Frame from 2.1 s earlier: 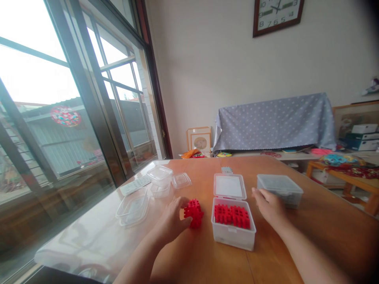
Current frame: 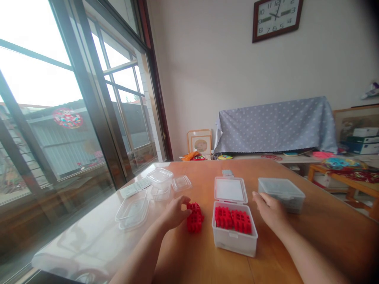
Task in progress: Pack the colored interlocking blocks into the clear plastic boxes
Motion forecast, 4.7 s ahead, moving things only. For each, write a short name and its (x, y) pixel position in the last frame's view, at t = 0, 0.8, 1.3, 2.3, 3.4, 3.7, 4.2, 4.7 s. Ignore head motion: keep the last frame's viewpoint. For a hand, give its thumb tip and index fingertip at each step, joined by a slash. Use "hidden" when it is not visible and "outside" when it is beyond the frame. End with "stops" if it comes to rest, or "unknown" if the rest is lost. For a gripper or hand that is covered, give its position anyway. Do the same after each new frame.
red interlocking block: hidden (193, 223) (192, 221) (224, 208) hidden hidden hidden hidden
left hand: (188, 213)/(190, 202) (186, 208)/(188, 198) (191, 233)/(193, 215) (222, 216)/(221, 204) (188, 204)/(191, 201) (190, 210)/(190, 202) (189, 211)/(189, 206) unknown
right hand: (254, 194)/(255, 205) (254, 194)/(255, 205) (253, 194)/(255, 205) (245, 198)/(246, 208) (245, 199)/(248, 210) stops

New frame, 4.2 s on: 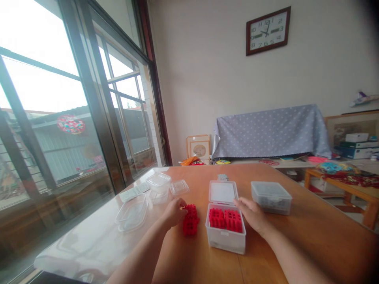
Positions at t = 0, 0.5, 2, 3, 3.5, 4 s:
red interlocking block: (189, 209) hidden (215, 212) hidden hidden hidden
right hand: (235, 201)/(239, 211) (235, 200)/(240, 211) (236, 200)/(242, 210) (245, 197)/(243, 203) (243, 197)/(243, 202) (234, 217)/(232, 209)

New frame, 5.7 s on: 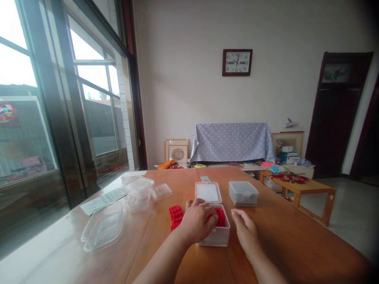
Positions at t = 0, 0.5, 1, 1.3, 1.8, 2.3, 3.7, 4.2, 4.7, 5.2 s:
red interlocking block: hidden (176, 212) (174, 210) (172, 209) (198, 213) (207, 217) hidden hidden hidden hidden
red interlocking block: hidden hidden hidden hidden hidden hidden (174, 215) (173, 210) (199, 209) (206, 219)
left hand: (215, 218)/(216, 221) (171, 202)/(174, 200) unknown
right hand: (234, 212)/(231, 211) (235, 214)/(233, 213) (237, 215)/(235, 214) (237, 215)/(235, 213) (217, 204)/(213, 198) (210, 210)/(209, 211) (207, 216)/(208, 225) (210, 211)/(210, 219) (204, 200)/(199, 203) (209, 216)/(207, 217)

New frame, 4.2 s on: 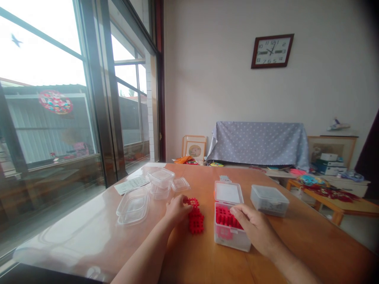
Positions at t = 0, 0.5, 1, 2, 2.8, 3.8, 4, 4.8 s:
red interlocking block: (192, 203) (223, 206) (228, 217) hidden hidden hidden hidden hidden
red interlocking block: hidden hidden hidden (194, 211) (193, 209) (222, 211) (223, 211) hidden
left hand: (190, 207)/(188, 201) (216, 216)/(220, 203) (193, 209)/(196, 204) (192, 212)/(192, 212) (190, 213)/(190, 208) (214, 210)/(215, 210) (215, 207)/(216, 205) (192, 229)/(197, 222)
right hand: (234, 210)/(232, 218) (229, 198)/(223, 200) (232, 215)/(229, 216) (228, 220)/(232, 233) (229, 214)/(228, 222) (228, 211)/(222, 208) (231, 208)/(226, 207) (232, 221)/(225, 223)

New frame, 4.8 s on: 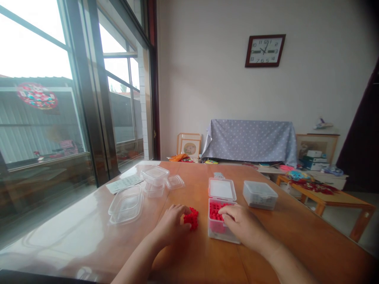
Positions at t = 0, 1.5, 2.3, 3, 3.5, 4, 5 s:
red interlocking block: (191, 219) (212, 210) (236, 212) hidden hidden hidden hidden
red interlocking block: hidden hidden (190, 218) (190, 219) (192, 212) (222, 213) (233, 215)
left hand: (187, 226)/(191, 218) (206, 222)/(211, 201) (189, 225)/(192, 211) (187, 227)/(191, 214) (187, 218)/(190, 204) (217, 222)/(224, 205) (193, 220)/(192, 206)
right hand: (225, 216)/(218, 218) (217, 205)/(213, 204) (243, 211)/(239, 211) (245, 219)/(241, 219) (243, 218)/(242, 227) (230, 207)/(221, 204) (241, 217)/(236, 219)

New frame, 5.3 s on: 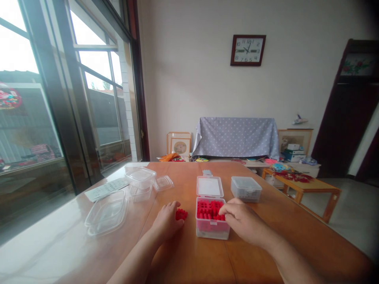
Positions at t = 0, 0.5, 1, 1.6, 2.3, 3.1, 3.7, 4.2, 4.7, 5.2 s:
red interlocking block: (181, 215) (188, 203) (216, 201) (218, 211) hidden hidden hidden hidden hidden hidden
left hand: (179, 221)/(180, 207) (186, 211)/(185, 194) (198, 214)/(199, 199) (196, 218)/(199, 212) (199, 225)/(202, 215) (200, 226)/(190, 199) (202, 226)/(199, 201) (202, 226)/(204, 208) (207, 227)/(205, 209) (206, 223)/(205, 208)
right hand: (227, 215)/(220, 219) (223, 204)/(217, 203) (221, 200)/(217, 198) (226, 211)/(220, 213) (228, 209)/(221, 209) (231, 180)/(220, 183) (221, 212)/(218, 205) (219, 224)/(218, 208) stops

